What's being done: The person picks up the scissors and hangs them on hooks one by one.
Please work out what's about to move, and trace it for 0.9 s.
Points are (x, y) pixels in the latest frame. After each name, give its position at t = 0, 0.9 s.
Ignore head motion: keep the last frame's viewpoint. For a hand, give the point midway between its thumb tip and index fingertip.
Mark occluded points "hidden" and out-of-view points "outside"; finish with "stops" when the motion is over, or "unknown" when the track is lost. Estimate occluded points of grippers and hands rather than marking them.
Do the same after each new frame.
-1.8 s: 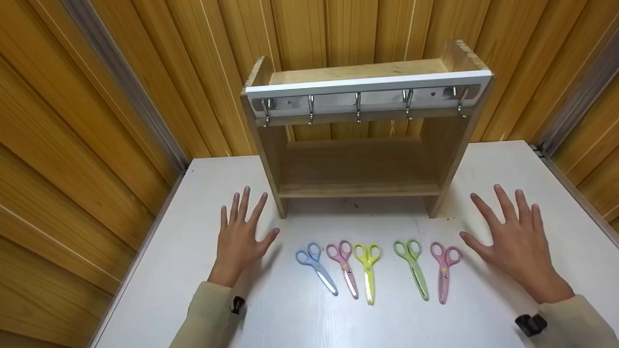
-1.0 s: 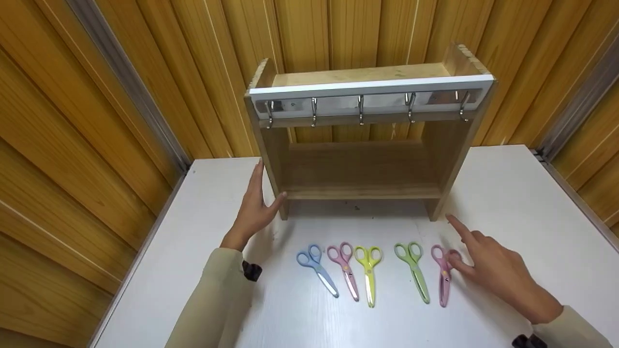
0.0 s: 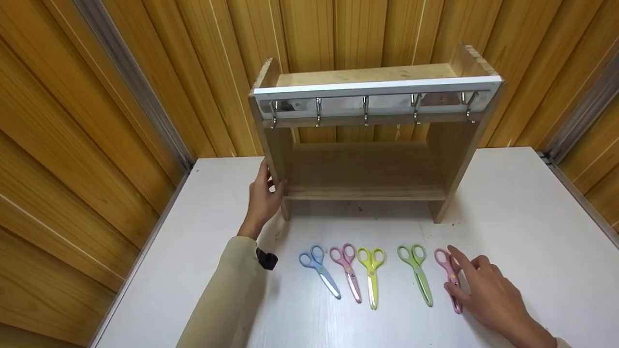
purple-pink scissors: (452, 276) (470, 269)
right hand: (453, 270) (483, 283)

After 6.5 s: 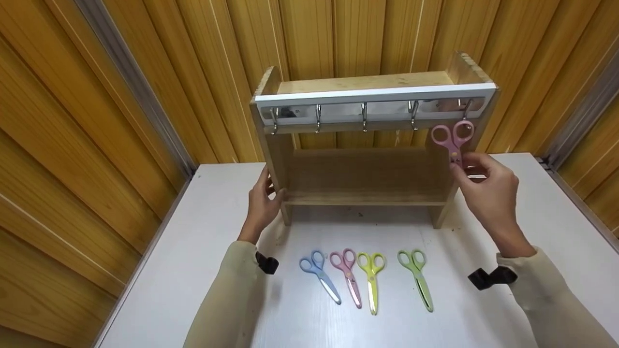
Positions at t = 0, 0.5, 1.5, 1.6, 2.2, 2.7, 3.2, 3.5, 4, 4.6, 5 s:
right hand: (459, 165) (459, 165) (461, 207) (455, 215) (430, 256) (425, 277) (434, 283) (437, 283) stops

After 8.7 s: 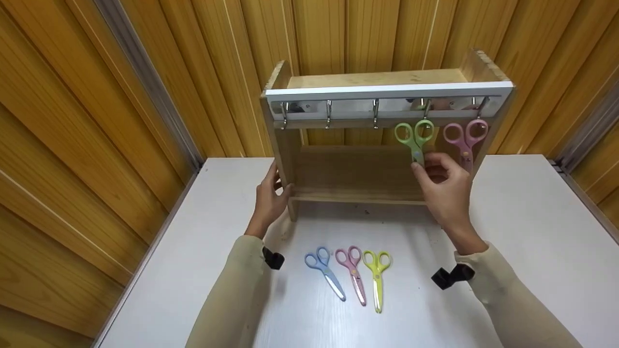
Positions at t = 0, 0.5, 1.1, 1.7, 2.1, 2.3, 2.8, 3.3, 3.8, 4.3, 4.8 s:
right hand: (422, 165) (421, 170) (423, 172) (424, 174) (427, 186) (424, 200) (405, 236) (389, 262) (377, 281) (397, 283) (410, 287)

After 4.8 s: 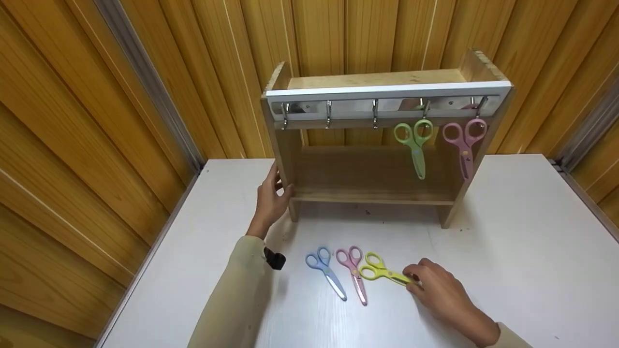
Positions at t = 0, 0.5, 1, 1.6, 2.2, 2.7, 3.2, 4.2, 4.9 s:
yellow scissors: (388, 274) (388, 273) (389, 274) (391, 253) (388, 198) (379, 169) (371, 153) stops
right hand: (411, 286) (411, 287) (412, 290) (419, 265) (415, 213) (399, 190) (383, 176) (376, 172) (378, 172)

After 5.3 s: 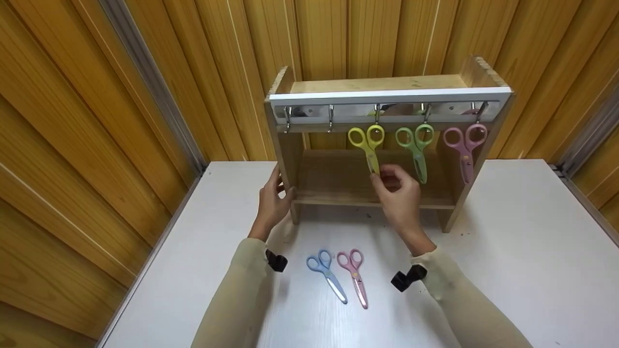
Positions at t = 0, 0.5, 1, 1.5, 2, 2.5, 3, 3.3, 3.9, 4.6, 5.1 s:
pink scissors with shiny blades: (356, 277) (356, 277) (356, 277) (356, 277) (356, 277) (356, 276) (362, 273) (367, 270) stops
right hand: (378, 177) (379, 177) (382, 182) (373, 220) (360, 257) (358, 278) (376, 284) (386, 285) (386, 285) (385, 283) (389, 279)

